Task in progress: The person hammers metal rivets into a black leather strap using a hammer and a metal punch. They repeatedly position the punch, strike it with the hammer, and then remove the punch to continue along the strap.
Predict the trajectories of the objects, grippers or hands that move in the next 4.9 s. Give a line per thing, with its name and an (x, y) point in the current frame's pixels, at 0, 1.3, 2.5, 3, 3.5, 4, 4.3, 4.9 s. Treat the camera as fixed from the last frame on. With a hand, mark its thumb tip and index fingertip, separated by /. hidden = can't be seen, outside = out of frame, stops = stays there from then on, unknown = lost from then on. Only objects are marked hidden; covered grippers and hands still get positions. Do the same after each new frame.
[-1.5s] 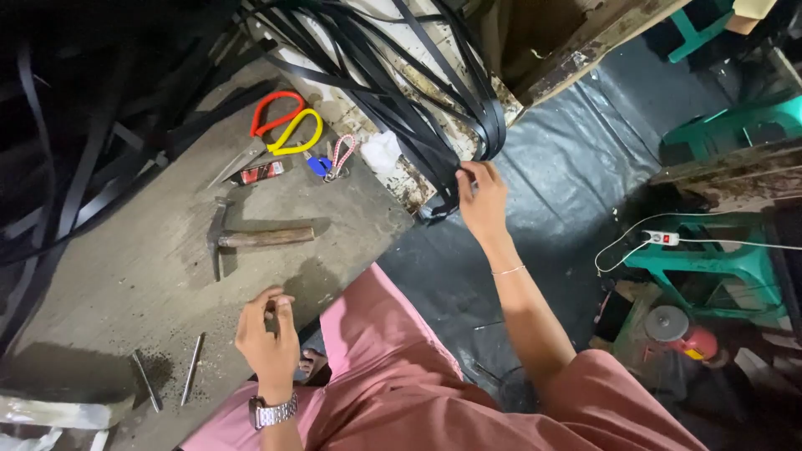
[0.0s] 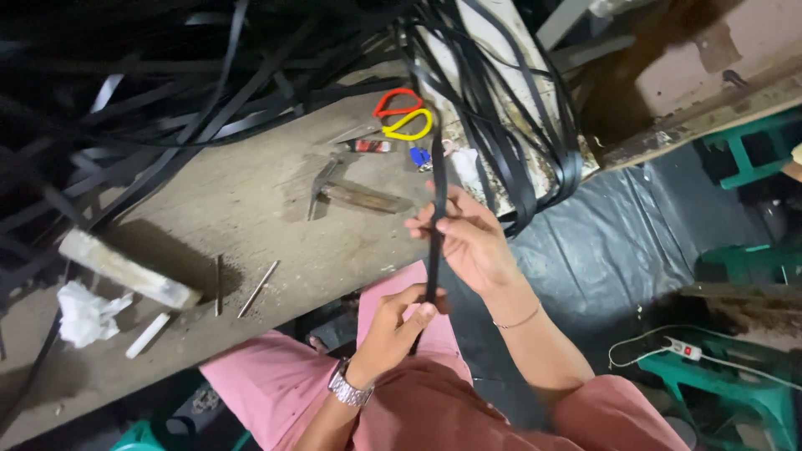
black leather strap: (439, 188) (278, 219) (280, 223) (272, 219) stops
silver metal punch: (258, 289) (258, 289) (258, 289) (261, 266) (267, 259) (275, 253) stops
left hand: (434, 304)/(446, 295) (317, 299)/(337, 312) (275, 305)/(275, 309) (260, 276)/(255, 274) (261, 259)/(270, 259) (269, 255)/(277, 254) stops
right hand: (437, 223)/(426, 189) (304, 284)/(285, 253) (307, 301)/(287, 245) (307, 309)/(286, 245) stops

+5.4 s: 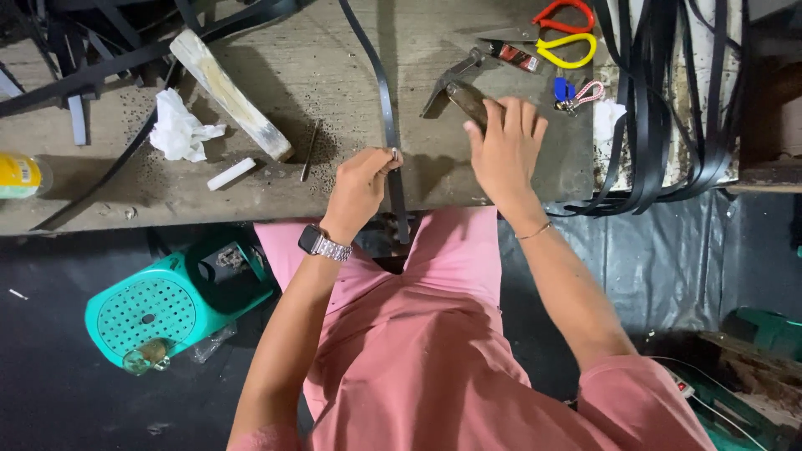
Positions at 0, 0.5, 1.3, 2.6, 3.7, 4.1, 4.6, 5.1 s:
silver metal punch: (395, 157) (399, 159) (399, 158) (382, 141) (398, 151) (394, 149) (365, 133) (377, 133)
wooden-handled hammer: (474, 106) (449, 164) (484, 113) (492, 117) (455, 151) (491, 101) stops
left hand: (384, 161)/(394, 164) (392, 162)/(405, 167) (389, 161)/(398, 166) (379, 142)/(388, 145) (386, 152)/(398, 159) (384, 154)/(398, 157) (363, 132)/(375, 135) (373, 132)/(384, 131)
right hand: (469, 124)/(487, 107) (455, 192)/(469, 186) (491, 134)/(498, 113) (391, 187)/(397, 147) (445, 180)/(464, 179) (491, 120)/(505, 98) (390, 177)/(397, 139) (391, 181)/(401, 147)

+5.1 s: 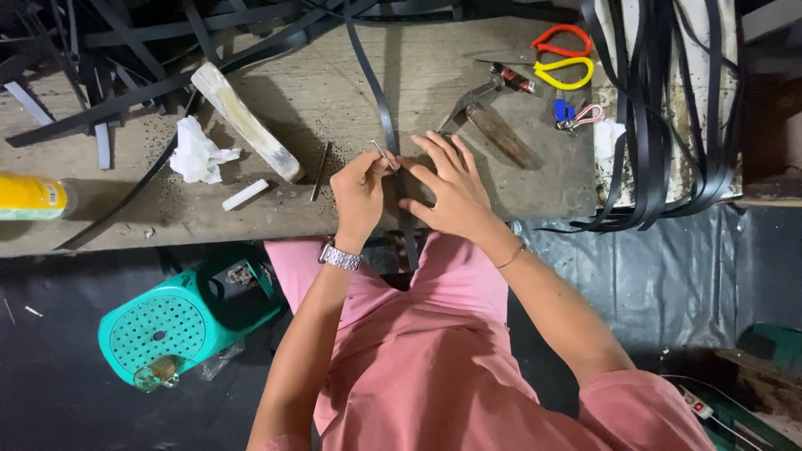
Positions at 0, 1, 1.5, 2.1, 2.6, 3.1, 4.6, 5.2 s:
silver metal punch: (385, 155) (403, 163) (402, 164) (397, 159) (375, 151) (387, 154) (402, 161) (399, 159)
wooden-handled hammer: (493, 127) (475, 135) (467, 169) (483, 115) (483, 115) (483, 115) (459, 157) (487, 115)
left hand: (381, 154)/(391, 153) (388, 170)/(403, 165) (390, 167)/(403, 169) (392, 162)/(400, 167) (372, 151)/(385, 153) (384, 156)/(393, 157) (389, 167)/(403, 170) (392, 165)/(404, 166)
right hand: (398, 200)/(407, 168) (474, 159)/(488, 153) (472, 194)/(476, 185) (443, 143)/(449, 117) (393, 197)/(397, 160) (394, 199)/(400, 158) (458, 183)/(470, 178) (483, 133)/(498, 111)

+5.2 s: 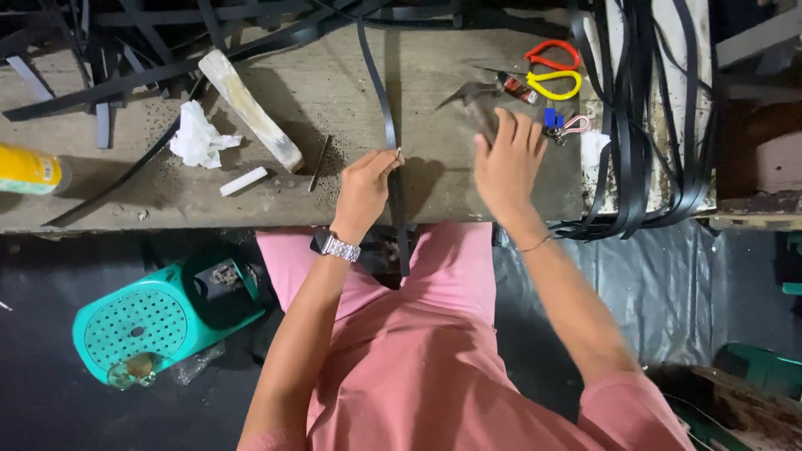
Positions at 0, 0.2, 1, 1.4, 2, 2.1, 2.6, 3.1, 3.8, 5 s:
silver metal punch: (399, 155) (399, 156) (385, 151) (393, 154) (396, 157) (396, 156) (397, 156) (382, 151) (382, 148) (394, 151)
wooden-handled hammer: (484, 118) (487, 127) (487, 127) (480, 120) (439, 151) (466, 139) (483, 122) (492, 131) (492, 131) (461, 141)
left hand: (391, 161)/(403, 162) (391, 161)/(398, 164) (381, 155)/(389, 154) (383, 162)/(396, 160) (386, 163)/(397, 164) (386, 163)/(396, 167) (386, 163)/(400, 164) (377, 153)/(384, 158) (376, 150)/(385, 152) (386, 158)/(397, 160)
right hand: (479, 136)/(494, 116) (396, 185)/(398, 138) (393, 195)/(400, 158) (475, 138)/(497, 124) (442, 170)/(462, 175) (470, 167)/(477, 178) (481, 138)/(500, 127) (396, 182)/(393, 153) (395, 194)/(397, 159) (457, 168)/(475, 179)

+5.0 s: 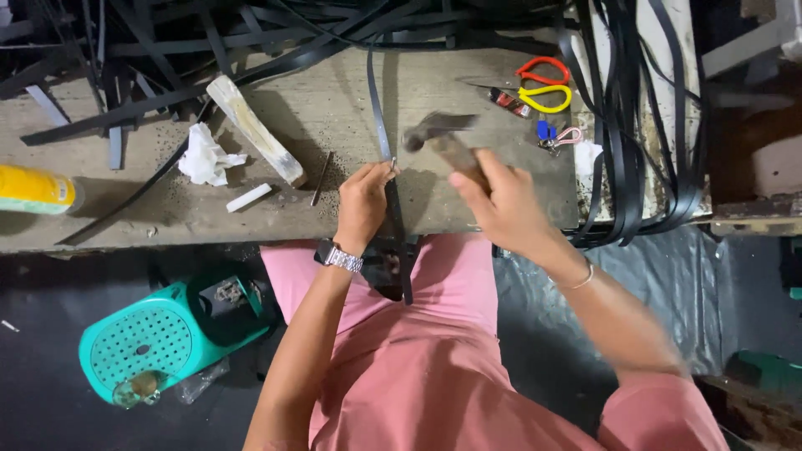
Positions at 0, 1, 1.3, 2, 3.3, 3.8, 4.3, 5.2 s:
silver metal punch: (392, 164) (374, 161) (370, 160) (378, 158) (378, 158) (387, 158) (392, 162) (393, 165)
wooden-handled hammer: (455, 152) (481, 139) (481, 139) (481, 139) (481, 139) (481, 139) (465, 137) (467, 125)
left hand: (385, 171)/(396, 173) (373, 165)/(384, 162) (368, 159)/(378, 159) (374, 162)/(385, 159) (375, 162)/(384, 158) (378, 169)/(391, 161) (377, 173)/(388, 166) (383, 172)/(395, 166)
right hand: (453, 177)/(470, 187) (388, 197)/(390, 164) (390, 207)/(392, 170) (388, 210)/(400, 178) (390, 209)/(401, 176) (414, 179)/(419, 156) (459, 155)/(470, 149) (466, 137)/(479, 119)

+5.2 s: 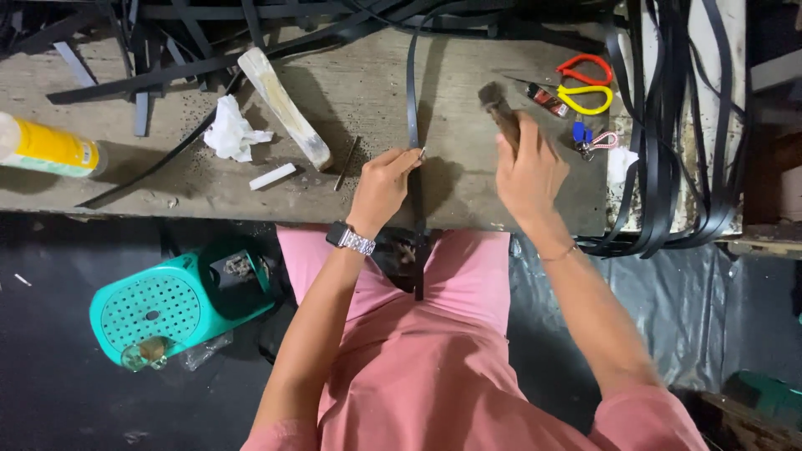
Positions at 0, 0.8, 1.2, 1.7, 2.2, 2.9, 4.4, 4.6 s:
black leather strap: (414, 134) (413, 130) (411, 129) (412, 125) (412, 125) (412, 125) (413, 113) (413, 114)
silver metal punch: (421, 154) (397, 136) (403, 138) (411, 141) (414, 142) (414, 139) (403, 118) (404, 118)
wooden-handled hammer: (505, 120) (518, 130) (518, 130) (518, 130) (503, 122) (485, 124) (497, 132) (497, 132)
left hand: (410, 161)/(423, 156) (394, 138)/(404, 134) (396, 143)/(406, 134) (399, 151)/(413, 139) (402, 151)/(418, 145) (404, 148)/(417, 144) (402, 123)/(410, 120) (402, 126)/(411, 122)
right hand: (502, 133)/(518, 115) (418, 188)/(424, 158) (418, 188)/(426, 164) (440, 165)/(444, 147) (506, 150)/(514, 164) (490, 142)/(502, 144) (412, 178)/(423, 148) (412, 178)/(422, 148)

